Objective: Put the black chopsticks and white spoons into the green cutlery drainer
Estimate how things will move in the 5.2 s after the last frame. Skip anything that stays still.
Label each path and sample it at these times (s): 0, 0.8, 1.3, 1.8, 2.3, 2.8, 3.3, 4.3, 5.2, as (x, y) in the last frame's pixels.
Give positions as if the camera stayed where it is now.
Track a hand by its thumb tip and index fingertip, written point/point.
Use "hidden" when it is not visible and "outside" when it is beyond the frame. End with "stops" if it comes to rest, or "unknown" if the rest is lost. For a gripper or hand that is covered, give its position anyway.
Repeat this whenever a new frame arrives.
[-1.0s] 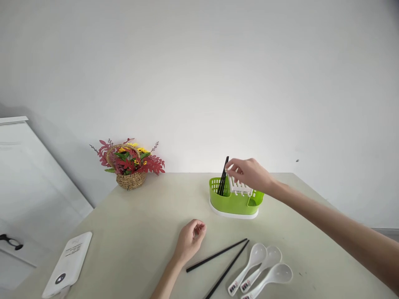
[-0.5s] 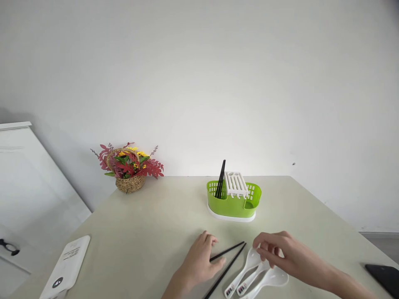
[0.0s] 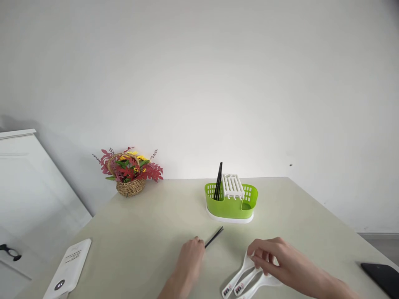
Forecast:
pair of black chopsticks: (209, 242) (210, 243) (214, 251) (195, 197) (211, 177) (213, 179) (218, 178) stops
white spoon: (240, 272) (240, 272) (240, 272) (240, 272) (240, 272) (240, 272) (240, 272) (211, 262) (208, 187)
left hand: (197, 251)/(203, 252) (211, 241)/(212, 239) (206, 234)/(209, 238) (182, 186)/(181, 187) (211, 164)/(209, 166) (217, 169)/(214, 171) (216, 181)/(215, 178) (224, 237)/(221, 240) (202, 183)/(207, 182)

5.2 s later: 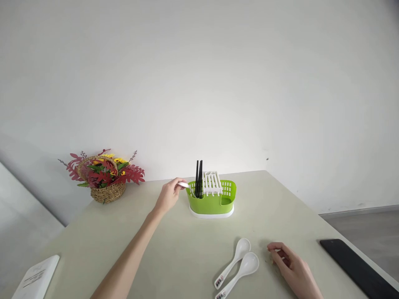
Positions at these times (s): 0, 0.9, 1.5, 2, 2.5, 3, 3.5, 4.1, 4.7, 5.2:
white spoon: (240, 273) (240, 273) (259, 268) (261, 277) (233, 248) (201, 216) (190, 190) (191, 192) (188, 192) (187, 194)
left hand: (181, 186)/(187, 184) (206, 212)/(213, 206) (261, 281)/(262, 268) (267, 294)/(265, 274) (252, 283)/(264, 271) (190, 191)/(192, 187) (180, 180)/(180, 174) (188, 198)/(194, 183) (194, 197)/(197, 185) (199, 208)/(201, 199)

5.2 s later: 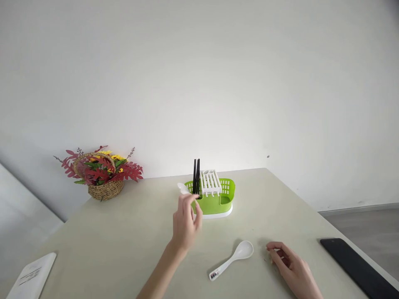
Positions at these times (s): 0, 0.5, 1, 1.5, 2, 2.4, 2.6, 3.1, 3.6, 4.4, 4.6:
green cutlery drainer: (211, 199) (211, 199) (211, 199) (211, 199) (211, 199) (211, 199) (211, 199) (211, 199) (209, 200) (235, 191) (246, 188)
white spoon: (234, 257) (246, 249) (236, 253) (183, 189) (193, 193) (195, 196) (241, 183) stops
left hand: (198, 206)/(199, 197) (253, 269)/(253, 248) (237, 253)/(237, 253) (179, 189)/(179, 186) (192, 196)/(194, 194) (193, 199)/(196, 195) (191, 205)/(192, 194) (175, 225)/(176, 226) (177, 230)/(179, 230) stops
right hand: (271, 250)/(268, 250) (272, 250)/(268, 250) (271, 250)/(268, 251) (270, 254)/(269, 252) (269, 252)/(267, 251) (270, 252)/(267, 251) (270, 252)/(268, 252) (253, 243)/(249, 229) (222, 217)/(221, 199) (252, 207)/(250, 194) (260, 201)/(262, 191)

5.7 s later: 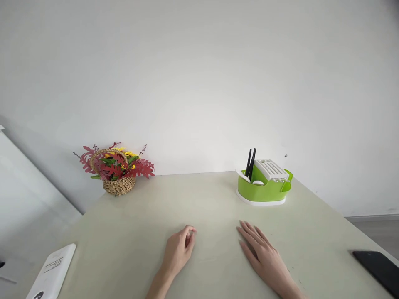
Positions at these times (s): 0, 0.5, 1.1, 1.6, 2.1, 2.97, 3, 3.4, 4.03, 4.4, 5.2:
green cutlery drainer: (264, 187) (264, 187) (264, 187) (264, 187) (264, 187) (264, 187) (264, 187) (264, 187) (261, 188) (249, 193) (224, 212)
left hand: (193, 234)/(196, 236) (193, 235)/(196, 236) (194, 236)/(197, 236) (194, 235)/(197, 237) (193, 235)/(196, 236) (193, 236)/(196, 237) (193, 236)/(196, 237) (192, 237)/(196, 237) (192, 237)/(195, 238) (193, 237)/(196, 238) (175, 222)/(178, 225)
right hand: (243, 244)/(238, 227) (248, 242)/(240, 231) (249, 242)/(240, 234) (248, 241)/(240, 235) (249, 241)/(241, 235) (251, 242)/(245, 228) (252, 242)/(247, 225) (283, 212)/(294, 194) (279, 208)/(278, 190) (266, 217)/(265, 197) (243, 253)/(239, 226)

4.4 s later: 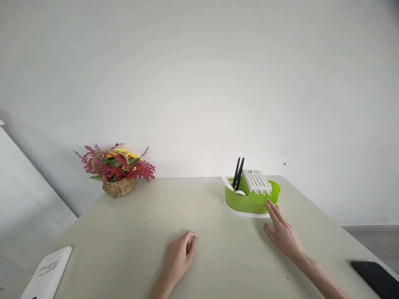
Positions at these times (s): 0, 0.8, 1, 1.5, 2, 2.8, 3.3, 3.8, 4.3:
green cutlery drainer: (251, 198) (226, 216) stops
bunch of black chopsticks: (239, 175) (239, 175) (239, 175) (208, 192) (180, 174) (127, 255) (119, 253) (124, 259) (124, 259)
left hand: (194, 240)/(197, 242) (178, 224)/(181, 228) (186, 205)/(185, 204) (219, 173)/(217, 179) (146, 160)/(156, 168) (145, 212)/(147, 215) (146, 214)/(146, 215) (135, 201)/(139, 198) (213, 214)/(209, 194)
right hand: (267, 222)/(267, 202) (245, 258)/(242, 229) (258, 264)/(255, 238) (257, 263)/(249, 259) (257, 263)/(250, 263) stops

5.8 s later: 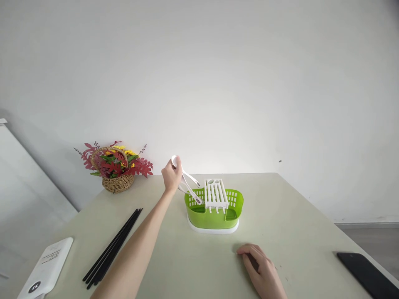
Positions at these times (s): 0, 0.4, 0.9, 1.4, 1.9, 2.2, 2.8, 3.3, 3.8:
green cutlery drainer: (214, 211) (214, 211) (214, 211) (214, 211) (214, 211) (215, 212) (186, 190) (159, 187) (155, 189)
white spoon: (186, 174) (156, 181) (148, 218) (146, 233) (143, 240) stops
white spoon: (189, 188) (150, 192) (139, 235) (135, 251) stops
white spoon: (183, 189) (161, 196) (140, 249) (131, 252) (133, 243) stops
left hand: (179, 158)/(180, 168) (156, 169)/(156, 181) (156, 201)/(146, 211) (157, 214)/(148, 222) (172, 197)/(173, 191) (232, 202)/(231, 188) (191, 181)/(195, 169) (160, 177)/(162, 165) (158, 179)/(158, 166)

